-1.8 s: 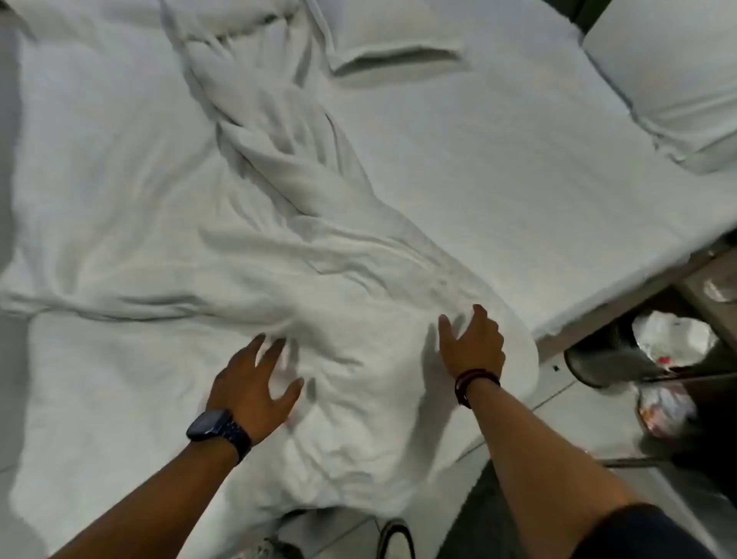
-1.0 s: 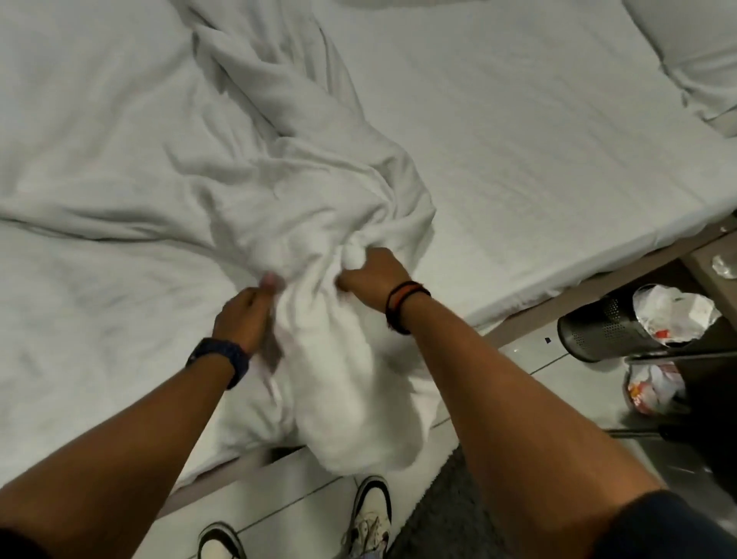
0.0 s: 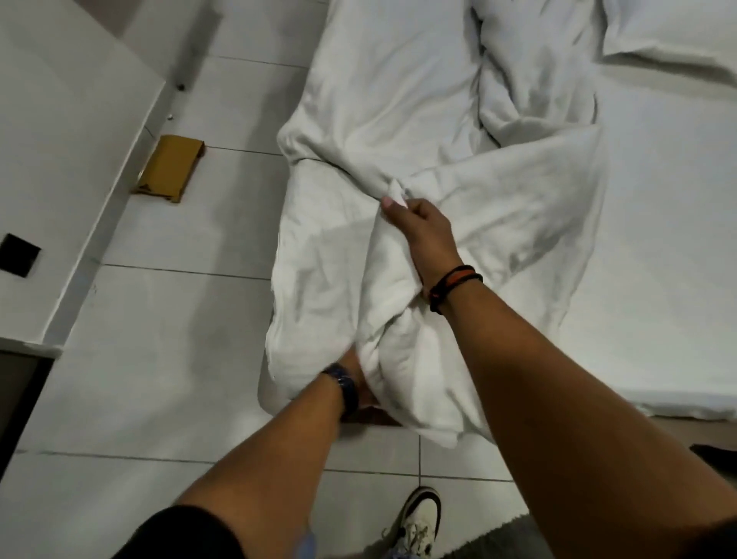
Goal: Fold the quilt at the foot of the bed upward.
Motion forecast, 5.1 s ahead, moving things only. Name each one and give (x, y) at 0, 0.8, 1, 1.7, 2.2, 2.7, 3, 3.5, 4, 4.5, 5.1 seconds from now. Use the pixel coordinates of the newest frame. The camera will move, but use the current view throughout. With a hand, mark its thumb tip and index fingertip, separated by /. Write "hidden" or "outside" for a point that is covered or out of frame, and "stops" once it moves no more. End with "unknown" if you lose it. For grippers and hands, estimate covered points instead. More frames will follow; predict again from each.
white quilt: (455, 156) (461, 174) (460, 182) (475, 172) (434, 160) (437, 172) (460, 221) (453, 259) (454, 246) (458, 245) (460, 253)
left hand: (365, 343)/(381, 355) (352, 359)/(319, 297) (363, 334)/(361, 318) (430, 289)/(356, 210) (295, 160)/(276, 171) (292, 200)/(266, 211) (285, 289)/(268, 308) (369, 292)/(295, 254) (269, 292)/(259, 298) (278, 298)/(273, 303) (318, 376)/(275, 353)
right hand: (379, 199)/(394, 216) (424, 292)/(414, 279) (426, 310)/(439, 289) (455, 248)/(458, 257) (386, 325)/(405, 276) (478, 334)/(468, 314) (668, 397)/(657, 401) (466, 429)/(500, 350) (534, 407)/(547, 365) (559, 351)/(557, 337) (582, 439)/(599, 417)

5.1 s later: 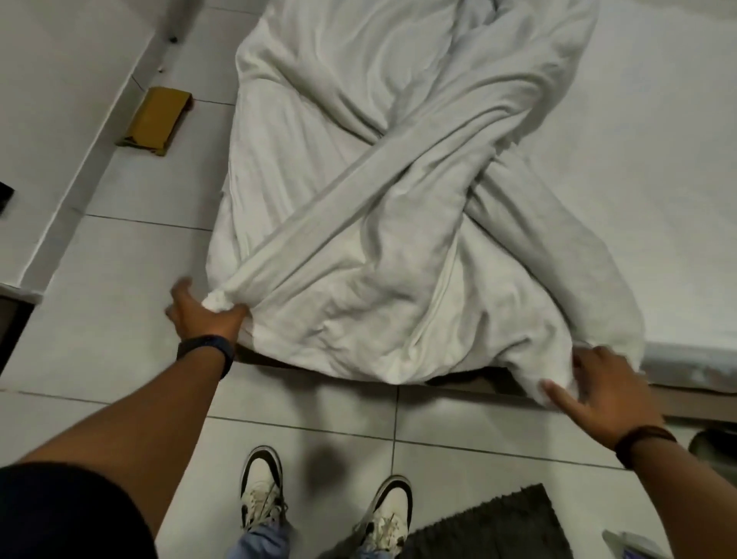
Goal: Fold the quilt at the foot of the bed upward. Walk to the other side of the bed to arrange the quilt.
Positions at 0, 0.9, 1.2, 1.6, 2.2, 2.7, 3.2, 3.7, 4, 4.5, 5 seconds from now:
white quilt: (403, 156) (368, 172) (380, 172) (383, 166) (384, 172) (390, 115) (468, 106) stops
left hand: (248, 303)/(201, 276) (275, 316)/(259, 291) (273, 312)/(267, 299) (242, 323)/(217, 318) (307, 302)/(280, 237) (288, 230)/(263, 171) unknown
right hand: (545, 385)/(571, 366) (449, 301)/(506, 261) (558, 311)/(596, 307) (575, 342)/(607, 332) (459, 289)/(496, 261) (509, 238)/(563, 243) unknown

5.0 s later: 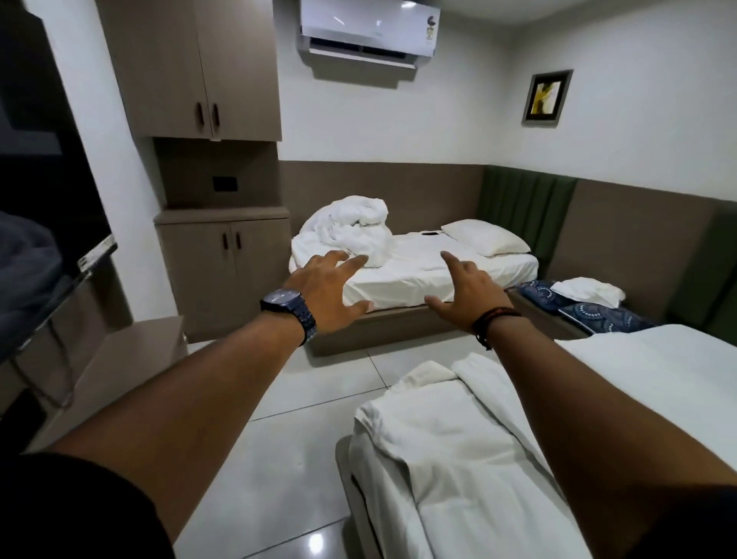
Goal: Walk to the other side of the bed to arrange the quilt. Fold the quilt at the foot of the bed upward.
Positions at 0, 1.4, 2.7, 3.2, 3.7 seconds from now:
white quilt: (472, 473) (472, 473) (592, 443) (538, 430) (492, 418)
left hand: (369, 305)/(364, 257) (510, 297)/(527, 295) (537, 397)/(554, 408) unknown
right hand: (427, 299)/(444, 256) (543, 323)/(566, 329) (529, 446)/(529, 464) unknown

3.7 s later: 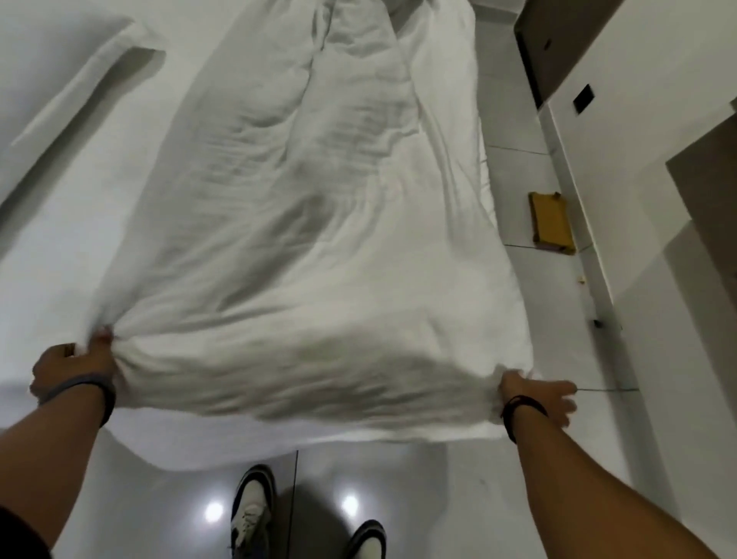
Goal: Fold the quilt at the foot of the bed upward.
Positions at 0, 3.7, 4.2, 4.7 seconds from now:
white quilt: (334, 219) hidden hidden (336, 166)

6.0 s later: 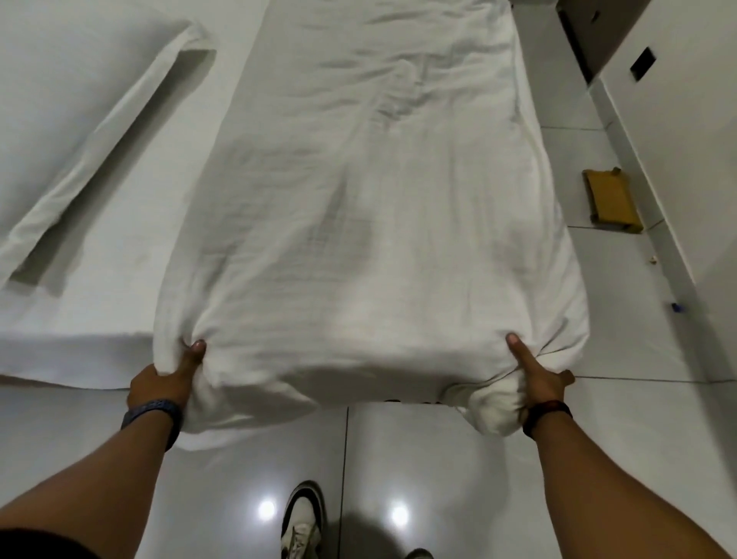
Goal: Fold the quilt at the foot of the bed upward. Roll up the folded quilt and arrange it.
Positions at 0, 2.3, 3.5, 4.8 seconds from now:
white quilt: (374, 184) outside outside outside
left hand: (201, 337)/(186, 372) outside (250, 74)/(262, 70) outside
right hand: (508, 334)/(550, 359) (442, 37)/(476, 27) (458, 115)/(468, 102) outside

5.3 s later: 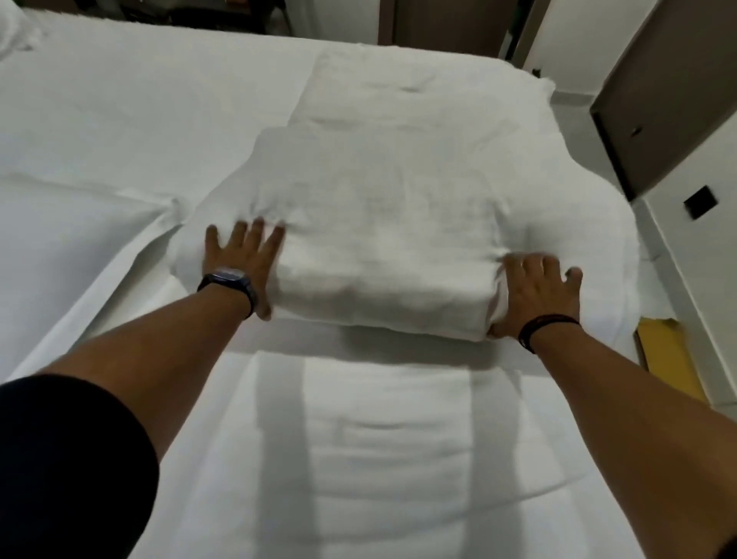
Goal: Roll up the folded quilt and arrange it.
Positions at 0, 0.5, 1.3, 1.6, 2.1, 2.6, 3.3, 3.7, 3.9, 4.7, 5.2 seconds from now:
white quilt: (403, 213) (399, 225) outside outside (424, 196) (427, 214) (420, 230) (410, 278) (411, 355) outside (464, 490)
left hand: (268, 320)/(276, 224) (256, 314)/(267, 288) outside outside outside (282, 307)/(286, 218) (275, 287)/(275, 276) (261, 364)/(265, 345) (255, 475)/(259, 449) (385, 494)/(331, 446) (404, 370)/(356, 326)
right hand: (489, 340)/(511, 260) (500, 351)/(500, 323) outside outside (717, 79)/outside (463, 282)/(505, 238) (409, 320)/(415, 281) (416, 384)/(424, 355) (449, 489)/(450, 458) outside outside

